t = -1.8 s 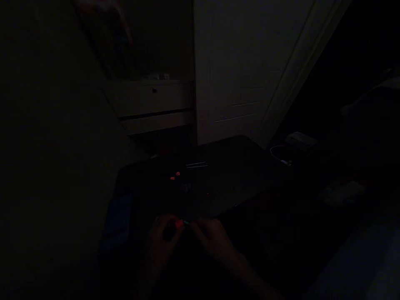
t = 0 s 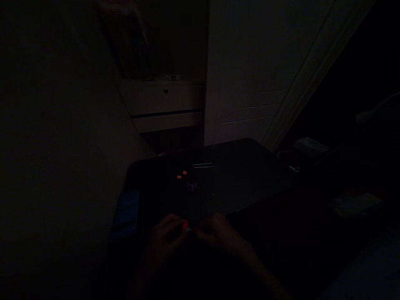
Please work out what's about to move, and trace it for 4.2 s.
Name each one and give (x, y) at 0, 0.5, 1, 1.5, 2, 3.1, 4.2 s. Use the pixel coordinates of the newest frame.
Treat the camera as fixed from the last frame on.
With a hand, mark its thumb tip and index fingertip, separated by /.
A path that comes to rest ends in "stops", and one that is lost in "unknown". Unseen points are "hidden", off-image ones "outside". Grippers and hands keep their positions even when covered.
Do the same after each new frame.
small screwdriver: (193, 229) (193, 228) (193, 225) (194, 221) (191, 223) (190, 227) hidden
right hand: (195, 231)/(195, 238) (193, 231)/(197, 238) (192, 228)/(197, 236) (194, 222)/(194, 231) (192, 224)/(192, 235) (189, 229)/(193, 242) (188, 225)/(187, 235)

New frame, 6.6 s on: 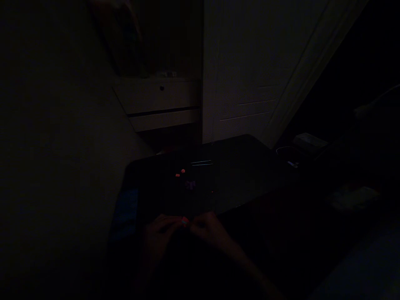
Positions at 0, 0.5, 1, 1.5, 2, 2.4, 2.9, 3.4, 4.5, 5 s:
right hand: (189, 226)/(192, 236) (190, 221)/(192, 230) (192, 220)/(192, 225) (192, 224)/(194, 228) (194, 222)/(196, 226) (196, 215)/(198, 221) (193, 216)/(195, 220) (192, 217)/(196, 223) (191, 216)/(195, 220) (193, 214)/(196, 220)

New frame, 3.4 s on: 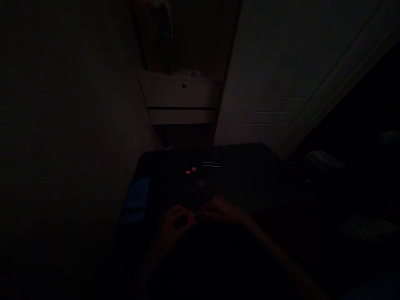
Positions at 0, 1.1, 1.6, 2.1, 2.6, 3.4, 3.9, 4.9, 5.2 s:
right hand: (199, 215)/(201, 221) (198, 214)/(200, 219) (199, 212)/(201, 219) (197, 214)/(200, 220) (202, 213)/(202, 217) (200, 213)/(199, 225) (200, 217)/(196, 229) (201, 220)/(198, 226) (200, 216)/(198, 223)

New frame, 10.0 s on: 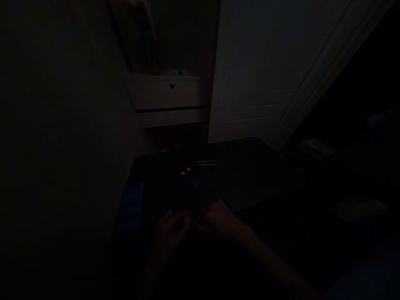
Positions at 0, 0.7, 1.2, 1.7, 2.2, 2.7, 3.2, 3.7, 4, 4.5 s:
left hand: (189, 219)/(189, 213) (189, 219)/(189, 213) (191, 221)/(193, 213) (192, 224)/(192, 220) (192, 224)/(193, 221) (192, 224)/(193, 221) (191, 225)/(193, 221) (191, 225)/(193, 220) (191, 220)/(192, 214) (192, 218)/(193, 214)
right hand: (196, 224)/(200, 225) (197, 223)/(198, 226) (196, 222)/(195, 229) (198, 218)/(201, 225) (199, 220)/(200, 225) (199, 222)/(201, 229) (200, 225)/(201, 231) (201, 227)/(201, 232) (200, 214)/(199, 219) (199, 218)/(200, 221)

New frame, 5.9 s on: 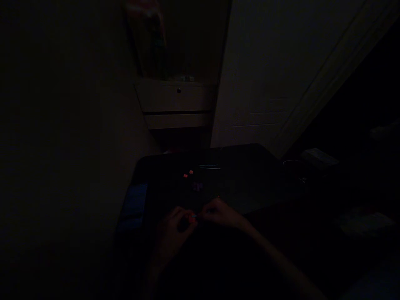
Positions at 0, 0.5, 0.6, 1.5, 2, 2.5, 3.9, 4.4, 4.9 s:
left hand: (194, 221)/(194, 216) (197, 221)/(195, 216) (197, 221)/(195, 216) (196, 221)/(195, 217) (196, 221)/(195, 215) (196, 221)/(195, 215) (195, 220)/(196, 214) (193, 222)/(194, 207) (195, 220)/(195, 206)

